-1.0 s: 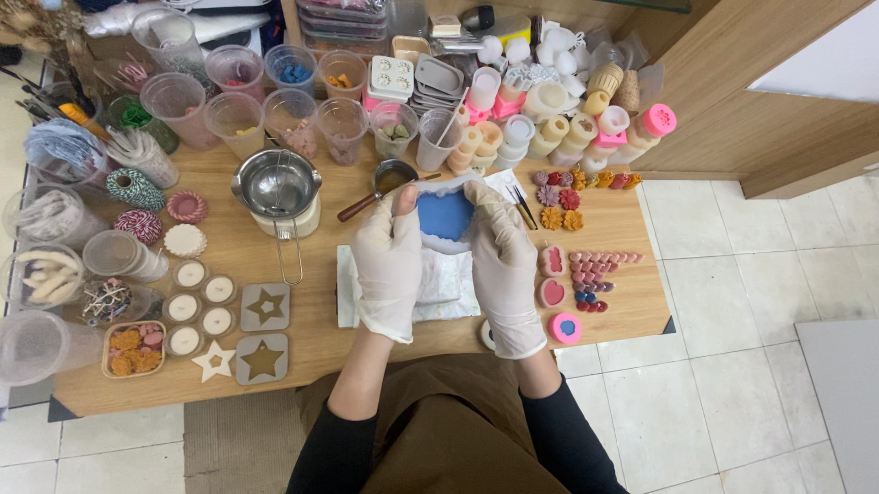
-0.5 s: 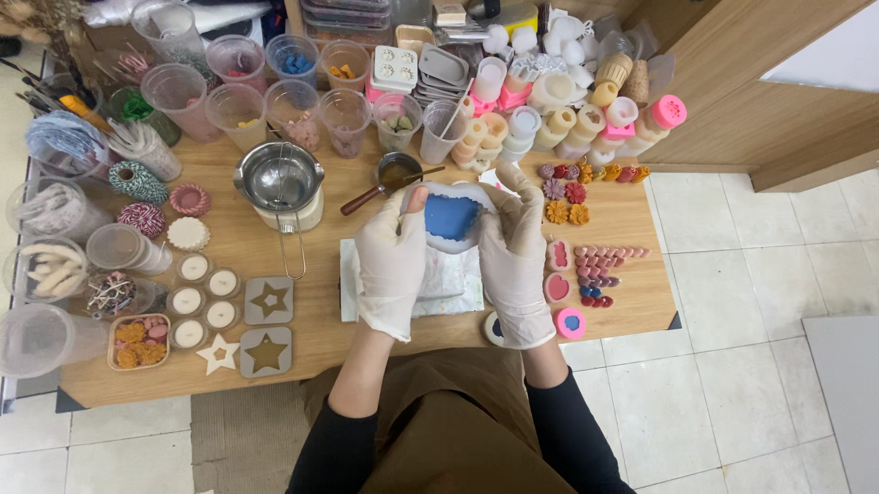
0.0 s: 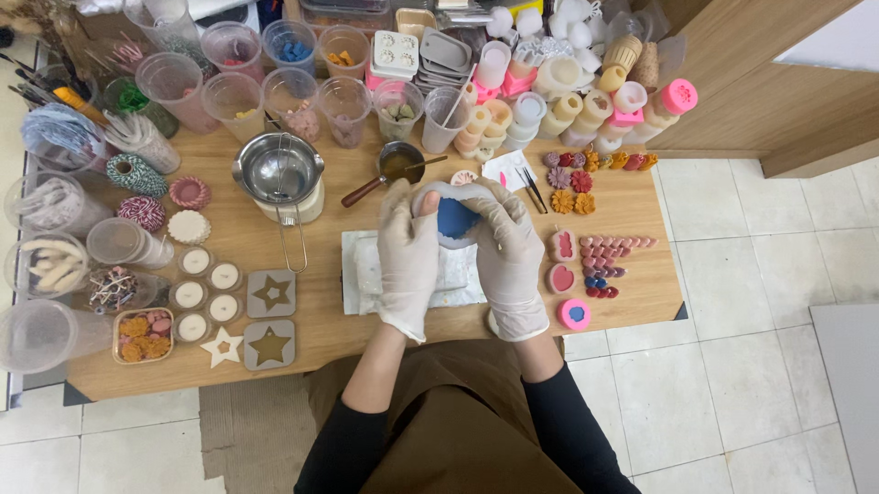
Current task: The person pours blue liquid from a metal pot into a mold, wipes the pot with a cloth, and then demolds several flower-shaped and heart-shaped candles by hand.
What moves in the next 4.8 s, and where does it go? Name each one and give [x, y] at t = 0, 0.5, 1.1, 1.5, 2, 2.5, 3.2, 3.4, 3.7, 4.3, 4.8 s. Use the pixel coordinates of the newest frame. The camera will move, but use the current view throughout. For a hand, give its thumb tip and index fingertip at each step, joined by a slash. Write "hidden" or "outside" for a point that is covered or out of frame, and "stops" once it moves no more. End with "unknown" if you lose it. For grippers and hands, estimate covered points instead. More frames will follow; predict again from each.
translucent white silicone mold: [455, 217] [446, 216] [439, 214] [436, 217] [432, 222] [432, 229] [429, 240] [426, 244] [425, 247] [414, 254] [407, 237]
blue heart-shaped candle: [456, 217] [445, 212] [438, 209] [434, 211] [432, 216] [433, 223] [428, 227] [426, 224] [419, 225] [437, 219] [438, 221]
left hand: [437, 193]/[413, 186] [406, 189]/[427, 199] [404, 191]/[417, 204] [409, 214]/[412, 201] [410, 219]/[413, 203] [411, 224]/[418, 206] [416, 223]/[428, 215] [412, 226]/[422, 219] [408, 229]/[418, 220] [398, 241]/[401, 238] [394, 227]/[388, 192]
right hand: [470, 218]/[467, 194] [484, 208]/[473, 197] [475, 205]/[467, 187] [464, 213]/[459, 192] [455, 226]/[454, 195] [460, 230]/[447, 214] [445, 229]/[449, 224] [445, 232]/[444, 216] [440, 234]/[436, 216] [459, 214]/[454, 217] [458, 217]/[452, 219]

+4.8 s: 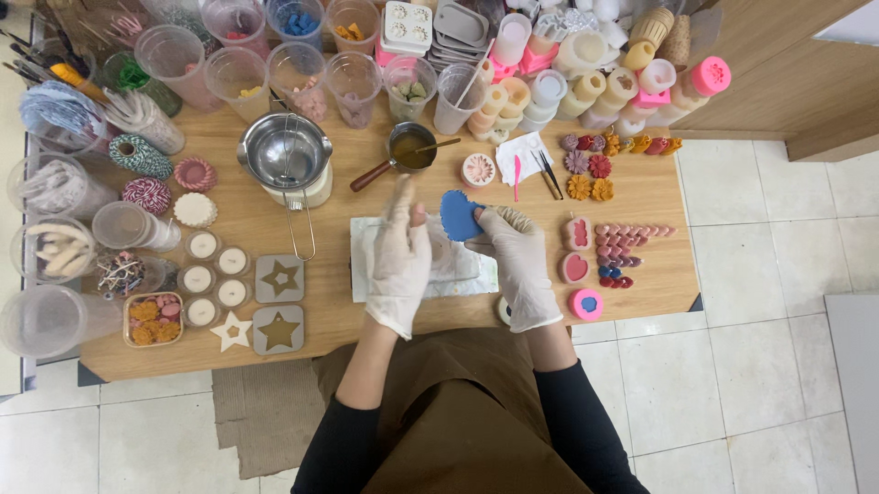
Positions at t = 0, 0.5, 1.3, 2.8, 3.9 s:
blue heart-shaped candle: [461, 215] [439, 221] [443, 228] [621, 166] [613, 164]
left hand: [415, 221]/[408, 183] [389, 196]/[453, 188] [405, 206]/[459, 200] [470, 194]/[525, 201] [417, 198]/[465, 213]
right hand: [482, 211]/[475, 212] [467, 244]/[474, 204] [466, 237]/[469, 232] [633, 157]/[633, 162] [654, 148]/[650, 152]

